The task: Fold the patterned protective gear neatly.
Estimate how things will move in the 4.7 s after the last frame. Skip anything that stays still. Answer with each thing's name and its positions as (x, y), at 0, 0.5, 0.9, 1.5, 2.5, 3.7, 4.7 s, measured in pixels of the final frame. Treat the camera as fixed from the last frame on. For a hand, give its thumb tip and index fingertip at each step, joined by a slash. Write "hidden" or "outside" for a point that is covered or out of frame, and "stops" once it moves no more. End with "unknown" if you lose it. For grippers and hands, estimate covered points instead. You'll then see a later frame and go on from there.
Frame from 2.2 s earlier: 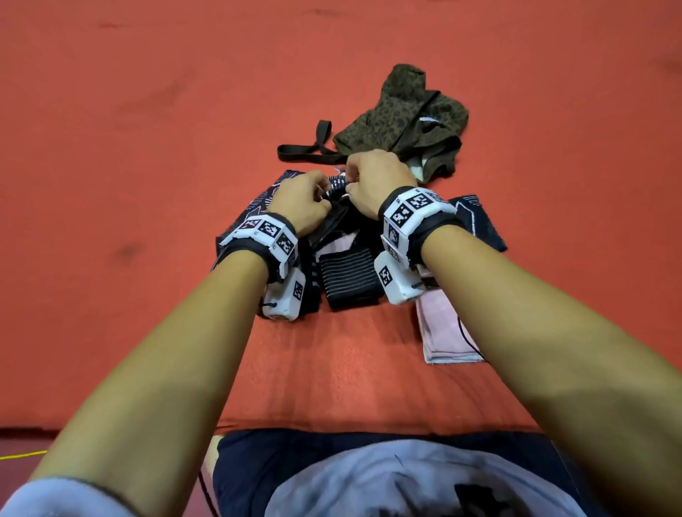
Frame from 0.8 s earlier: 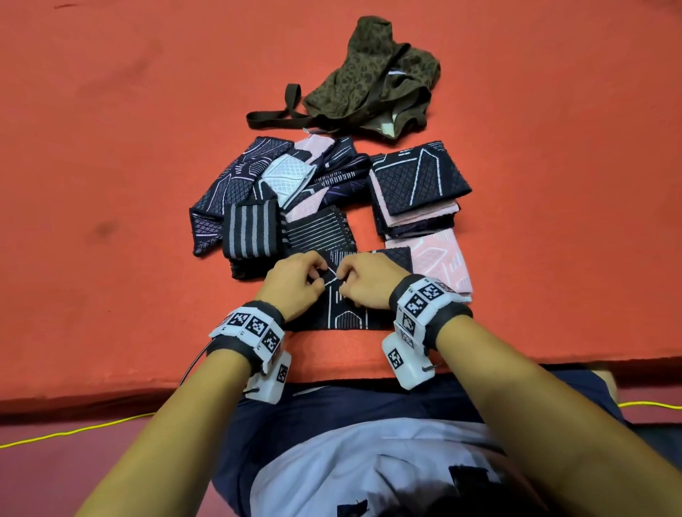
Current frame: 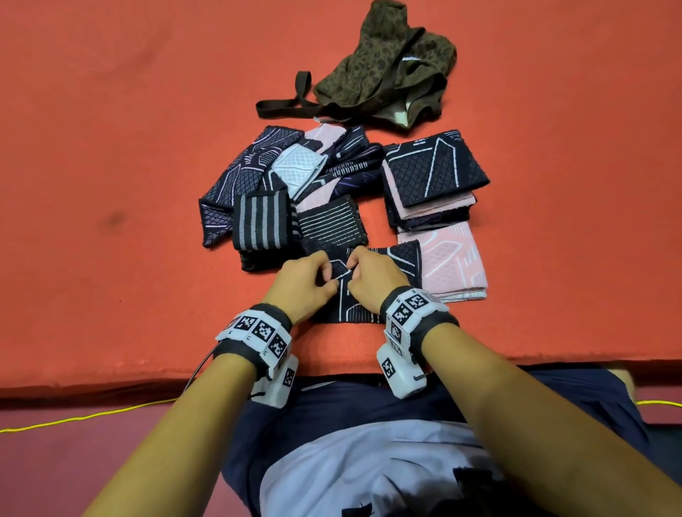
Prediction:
black sleeve with white line pattern: (345, 285) (379, 285) (394, 287) (397, 278) (399, 283) (446, 270) (435, 267)
left hand: (337, 280)/(327, 278) (372, 272)/(357, 212) (396, 277)/(375, 225) (370, 257)/(374, 237) (370, 254)/(376, 251) (425, 288)/(416, 242) (431, 283)/(415, 229)
right hand: (355, 280)/(349, 267) (388, 253)/(382, 261) (395, 249)/(403, 264) (420, 242)/(428, 256) (417, 247)/(429, 257) (475, 246)/(454, 227) (459, 258)/(459, 237)

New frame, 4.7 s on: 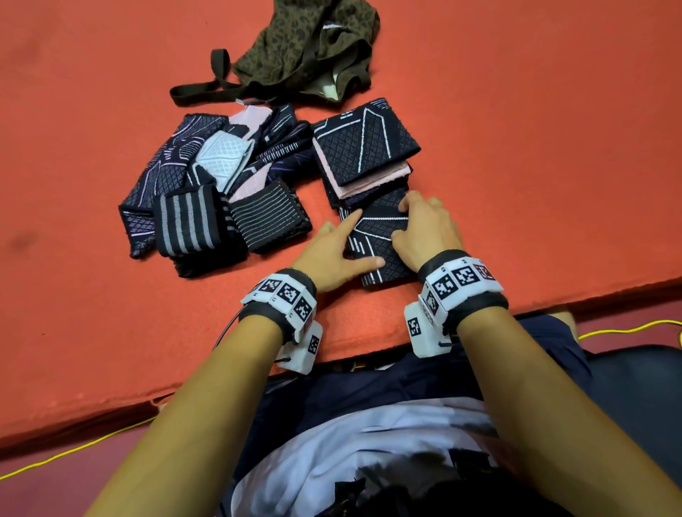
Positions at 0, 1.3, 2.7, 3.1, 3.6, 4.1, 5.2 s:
black sleeve with white line pattern: (379, 243) (358, 217) stops
dark sleeve with pink line pattern: (170, 162) (170, 137) (230, 148) (283, 213) (292, 256) (285, 265) (289, 269)
left hand: (379, 259)/(358, 206) (189, 167)/(185, 164) (221, 153)/(231, 137) (272, 224)/(284, 214) (272, 239)/(278, 219) (274, 236)/(273, 235) (285, 267)/(282, 229)
right hand: (403, 230)/(401, 209) (198, 146)/(205, 144) (251, 142)/(253, 139) (290, 226)/(297, 221) (300, 280)/(307, 276) (301, 276)/(295, 254) (297, 258)/(299, 251)

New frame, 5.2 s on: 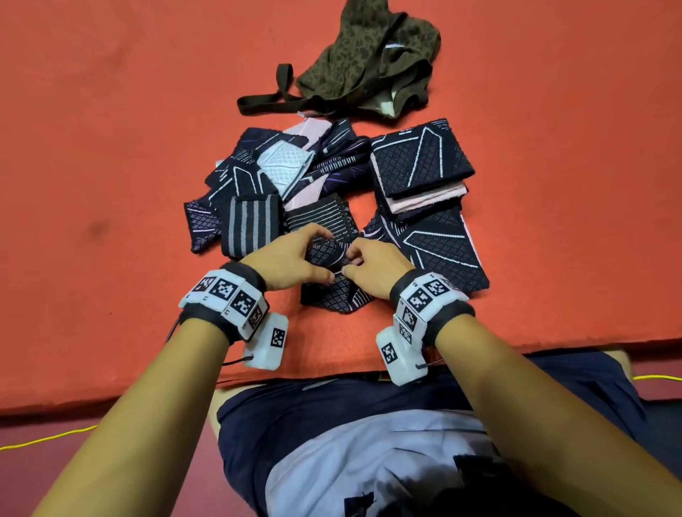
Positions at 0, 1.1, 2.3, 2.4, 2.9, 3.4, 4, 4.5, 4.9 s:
dark sleeve with pink line pattern: (337, 277) (374, 265) (379, 269) (380, 268) (384, 270) (409, 253) (413, 252) (433, 259) (432, 256)
left hand: (334, 275)/(333, 238) (373, 231)/(375, 227) (384, 228)/(379, 232) (386, 228)/(383, 233) (394, 226)/(391, 225) (393, 223)/(386, 222) (395, 233)/(388, 215) (420, 258)/(419, 235) (414, 253)/(418, 238)
right hand: (345, 267)/(347, 260) (400, 252)/(400, 242) (407, 256)/(404, 239) (407, 256)/(403, 239) (395, 249)/(404, 243) (435, 234)/(440, 229) (442, 234)/(446, 230) (464, 246)/(454, 236) (465, 244)/(457, 227)

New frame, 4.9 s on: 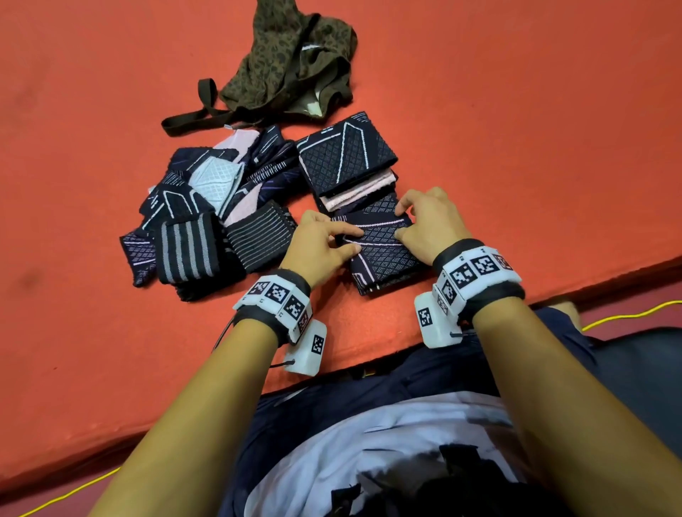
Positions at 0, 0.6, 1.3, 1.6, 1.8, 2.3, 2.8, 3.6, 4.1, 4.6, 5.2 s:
dark sleeve with pink line pattern: (382, 245) (373, 250) (373, 248) (374, 243) (375, 240) (367, 257) (385, 226) stops
black sleeve with white line pattern: (173, 204) (173, 204) (173, 204) (173, 204) (173, 204) (173, 204) (173, 204) (169, 210) (186, 175) (279, 210) (291, 271)
left hand: (357, 246)/(360, 230) (380, 280)/(367, 228) (384, 298)/(366, 228) (377, 289)/(365, 225) (378, 287)/(367, 223) (369, 251)/(360, 231) (228, 198)/(240, 191) (154, 236)/(153, 217) (154, 180)/(164, 155) (254, 205)/(268, 187) (265, 259)/(285, 262)
right hand: (405, 229)/(394, 213) (382, 243)/(378, 212) (385, 247)/(380, 212) (380, 245)/(378, 210) (379, 242)/(379, 208) (373, 228)/(363, 216) (265, 196)/(257, 194) (184, 202)/(186, 198) (202, 164)/(201, 167) (304, 222)/(307, 232) (322, 246)/(319, 243)

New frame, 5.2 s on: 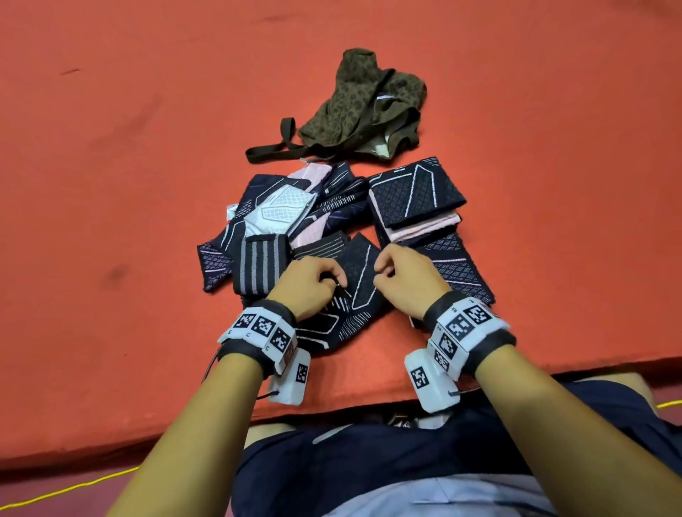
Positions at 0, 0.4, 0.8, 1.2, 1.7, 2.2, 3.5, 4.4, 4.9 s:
black sleeve with white line pattern: (347, 296) (355, 298) (363, 307) (383, 299) (377, 306) (336, 315) (339, 315) (353, 314) (350, 314)
left hand: (327, 281)/(346, 286) (330, 291)/(348, 298) (343, 299)/(358, 299) (358, 297)/(361, 285) (363, 304)/(366, 298) (326, 278)/(328, 300) (317, 294)/(308, 301) (325, 293)/(318, 304) (326, 293)/(318, 302)
right hand: (382, 276)/(379, 272) (389, 269)/(391, 255) (388, 285)/(400, 284) (415, 272)/(430, 272) (380, 286)/(388, 289) (339, 312)/(341, 309) (355, 279)/(341, 269) (367, 289)/(372, 272) (368, 287)/(372, 268)

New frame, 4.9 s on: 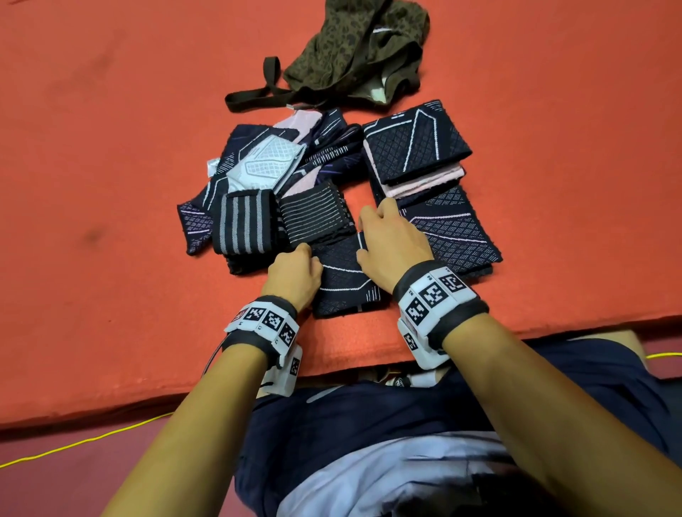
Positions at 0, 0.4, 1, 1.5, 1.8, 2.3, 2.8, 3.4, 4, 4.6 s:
black sleeve with white line pattern: (343, 277) (342, 279) (344, 279) (347, 280) (351, 276) (408, 226) (439, 234) (433, 236) (428, 237) (425, 240)
left hand: (317, 256)/(309, 265) (318, 256)/(309, 261) (325, 262)/(315, 263) (334, 262)/(321, 269) (334, 250)/(323, 258) (386, 217)/(363, 208) (419, 229)/(408, 224) (420, 237)/(407, 226) (420, 237)/(410, 221) (411, 227)/(413, 215)
right hand: (363, 249)/(366, 228) (365, 269)/(357, 253) (368, 275)/(369, 245) (360, 271)/(375, 241) (365, 252)/(368, 232) (415, 198)/(442, 176) (470, 208)/(464, 197) (449, 219)/(454, 204) (433, 223)/(459, 200) (436, 215)/(450, 194)

